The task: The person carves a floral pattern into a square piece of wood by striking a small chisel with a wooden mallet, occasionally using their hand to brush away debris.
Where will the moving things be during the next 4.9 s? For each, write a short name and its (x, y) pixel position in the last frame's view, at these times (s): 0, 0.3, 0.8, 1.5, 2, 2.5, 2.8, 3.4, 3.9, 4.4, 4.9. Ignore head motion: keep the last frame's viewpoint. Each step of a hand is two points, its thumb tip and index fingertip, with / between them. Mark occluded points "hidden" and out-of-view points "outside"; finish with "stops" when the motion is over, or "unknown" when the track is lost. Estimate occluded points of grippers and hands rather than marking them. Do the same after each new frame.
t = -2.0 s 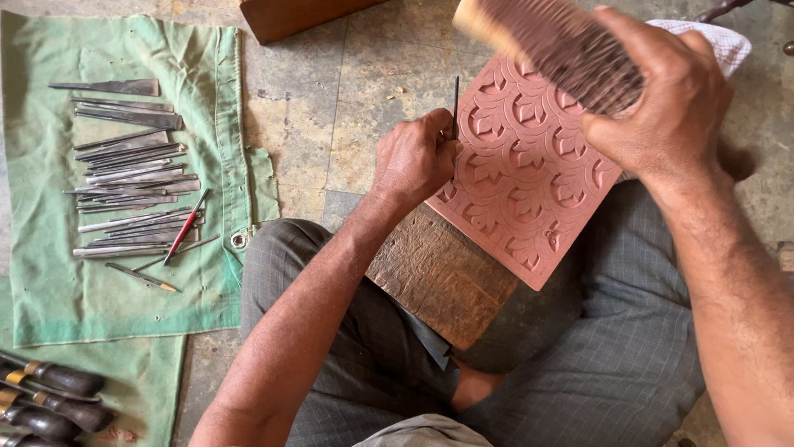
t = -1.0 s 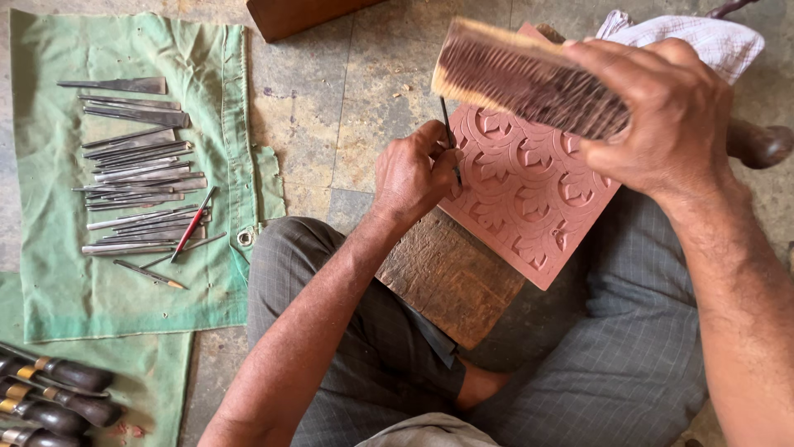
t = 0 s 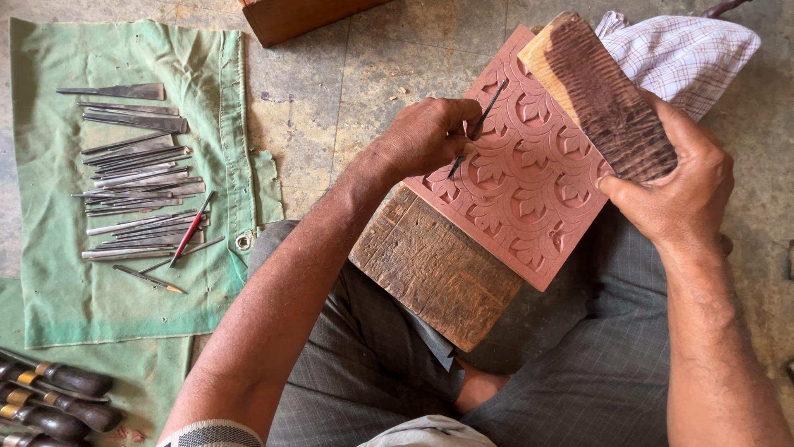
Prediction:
two-tone wooden mallet: (604, 102) (606, 103) (589, 98) (582, 76) (561, 86) (551, 81) (562, 93) (669, 111) (674, 116) (667, 109) (646, 123)
thin dark metal chisel: (478, 128) (478, 128) (476, 127) (467, 128) (459, 135) (453, 137) (453, 143) (535, 147) stops
left hand: (469, 140)/(473, 136) (465, 138)/(472, 137) (471, 148)/(468, 138) (462, 147)/(457, 138) (452, 147)/(455, 142) (456, 151)/(449, 144) (449, 155)/(450, 147) (530, 165)/(527, 150) (528, 165)/(527, 151) (529, 166)/(525, 153) (525, 160)/(520, 154)
right hand: (598, 163)/(632, 99) (604, 167)/(638, 98) (604, 160)/(626, 96) (603, 112)/(627, 50) (590, 130)/(596, 69) (570, 118)/(584, 64) (587, 116)/(600, 59) (646, 184)/(702, 118) (649, 188)/(700, 133) (649, 183)/(697, 125) (652, 181)/(684, 122)

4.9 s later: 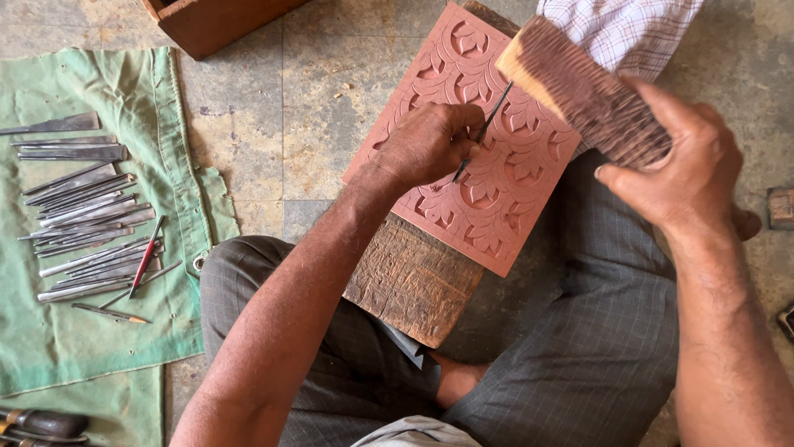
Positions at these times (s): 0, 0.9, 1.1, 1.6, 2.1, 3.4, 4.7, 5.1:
two-tone wooden mallet: (591, 97) (589, 72) (580, 83) (571, 69) (599, 54) (551, 75) (540, 66) (515, 88)
thin dark metal chisel: (483, 132) (472, 127) (469, 130) (463, 128) (460, 129) (454, 141) (445, 148) (445, 160)
left hand: (477, 147)/(471, 141) (467, 147)/(456, 140) (455, 145)/(457, 141) (464, 148)/(450, 143) (464, 149)/(447, 148) (451, 158)/(446, 151) (452, 164)/(439, 166) (447, 169)/(442, 167)
right hand: (604, 155)/(627, 92) (603, 126)/(627, 61) (608, 137)/(621, 69) (596, 124)/(618, 57) (589, 107)/(608, 35) (597, 98)/(591, 43) (571, 100)/(566, 40) (550, 108)/(545, 65)

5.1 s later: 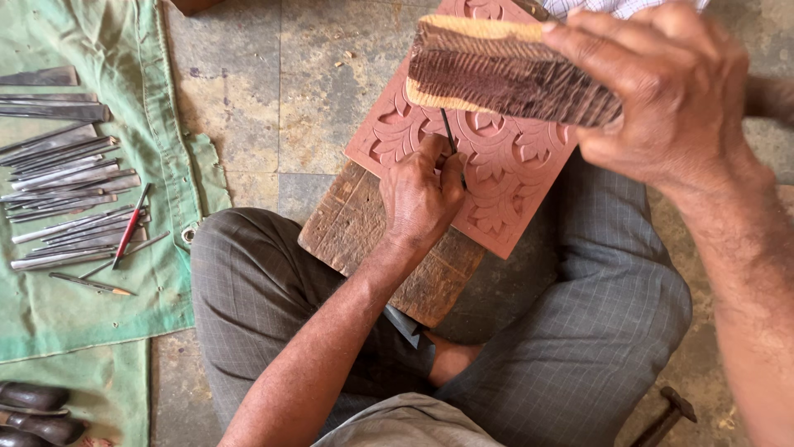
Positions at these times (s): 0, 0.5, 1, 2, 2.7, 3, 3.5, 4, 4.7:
two-tone wooden mallet: (533, 75) (530, 61) (513, 82) (630, 86) (615, 78) (604, 77) (613, 57) (577, 63) (603, 41)
thin dark metal chisel: (453, 147) (448, 149) (445, 152) (480, 123) (483, 123) (480, 124) (470, 121) (462, 122) (458, 125)
left hand: (455, 156)/(449, 154) (458, 160)/(447, 166) (451, 166)/(447, 172) (477, 144)/(468, 132) (477, 147)/(470, 136) (477, 147)/(462, 139) (467, 143)/(454, 138) (454, 144)/(449, 144) (454, 149)/(446, 144)
right hand: (568, 97)/(569, 52) (568, 92)/(566, 33) (560, 109)/(539, 54) (634, 160)/(681, 82) (612, 148)/(653, 72) (605, 143)/(639, 71) (610, 117)/(644, 46) (605, 100)/(620, 39) (605, 80)/outside

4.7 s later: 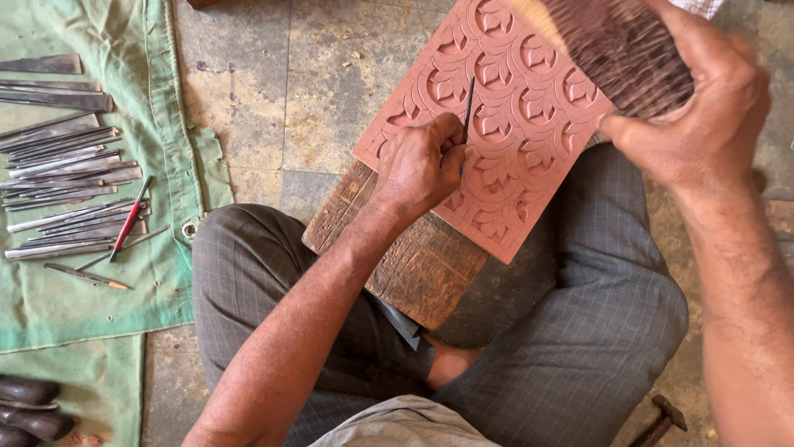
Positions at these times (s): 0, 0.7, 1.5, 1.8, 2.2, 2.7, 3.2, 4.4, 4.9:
two-tone wooden mallet: (614, 52) (562, 82) (611, 89) (622, 100) (617, 106) (613, 109) (603, 107) (582, 94) (589, 77)
thin dark metal chisel: (465, 129) (459, 143) (475, 132) (482, 135) (482, 135) (481, 135) (481, 138) (465, 137) (461, 139)
left hand: (460, 152)/(453, 147) (459, 157)/(452, 155) (468, 149)/(464, 146) (477, 158)/(468, 146) (479, 157)/(471, 143) (478, 158)/(469, 146) (477, 160)/(467, 148) (465, 157)/(452, 154) (458, 159)/(453, 148)
right hand: (614, 91)/(646, 8) (599, 117)/(597, 61) (613, 161)/(659, 79) (613, 174)/(662, 89) (608, 180)/(655, 98) (606, 183)/(653, 102) (615, 172)/(652, 105) (608, 148)/(625, 83) (598, 138)/(627, 68)

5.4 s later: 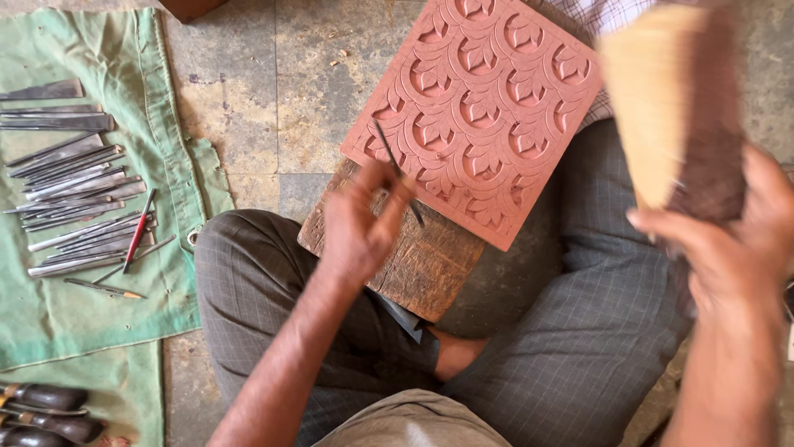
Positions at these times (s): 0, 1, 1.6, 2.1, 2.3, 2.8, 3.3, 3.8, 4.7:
two-tone wooden mallet: (676, 124) (720, 325) (737, 310) (738, 309) (737, 306) (741, 301) (747, 256) (650, 108) (672, 83)
thin dark metal chisel: (398, 171) (523, 268) (476, 146) (513, 173) (527, 147) (532, 142) (532, 148) (526, 149) (509, 146)
left hand: (407, 181)/(403, 185) (517, 293)/(513, 271) (479, 127)/(468, 113) (513, 193)/(510, 195) (525, 167)/(523, 158) (524, 167)/(524, 152) (524, 172)/(519, 158) (517, 172)/(511, 161) (507, 171)/(497, 159)
right hand: (640, 215)/(701, 143) (768, 324)/(727, 292) (774, 324)/(735, 284) (776, 321)/(736, 281) (773, 320)/(735, 278) (765, 319)/(730, 277) (714, 288)/(735, 255) (665, 165)/(703, 77) (659, 152)/(688, 47)

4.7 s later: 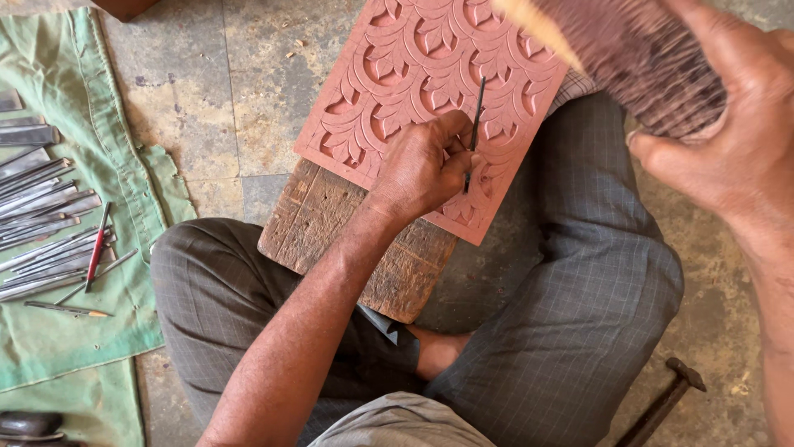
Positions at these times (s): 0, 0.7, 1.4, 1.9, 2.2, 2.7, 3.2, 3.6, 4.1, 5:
two-tone wooden mallet: (633, 60) (570, 79) (574, 54) (534, 85) (530, 92) (576, 77) (614, 99) (614, 99) (594, 96) (572, 85)
thin dark metal chisel: (474, 134) (466, 146) (460, 141) (454, 156) (456, 165) (443, 138) (478, 142) (479, 140) (477, 144) (467, 143)
left hand: (473, 161)/(463, 149) (458, 161)/(457, 155) (457, 167)/(452, 158) (453, 169)/(447, 164) (456, 172)/(449, 166) (455, 155)/(445, 155) (475, 163)/(471, 147) (476, 162)/(472, 147) (476, 166)/(466, 151) (467, 160)/(452, 157)
right hand: (623, 135)/(646, 19) (620, 135)/(597, 46) (606, 97)/(595, 16) (591, 120)/(565, 54) (590, 130)/(562, 64) (599, 128)/(615, 34) (631, 164)/(657, 73) (632, 165)/(659, 75) (628, 157)/(645, 74) (604, 141)/(620, 51)

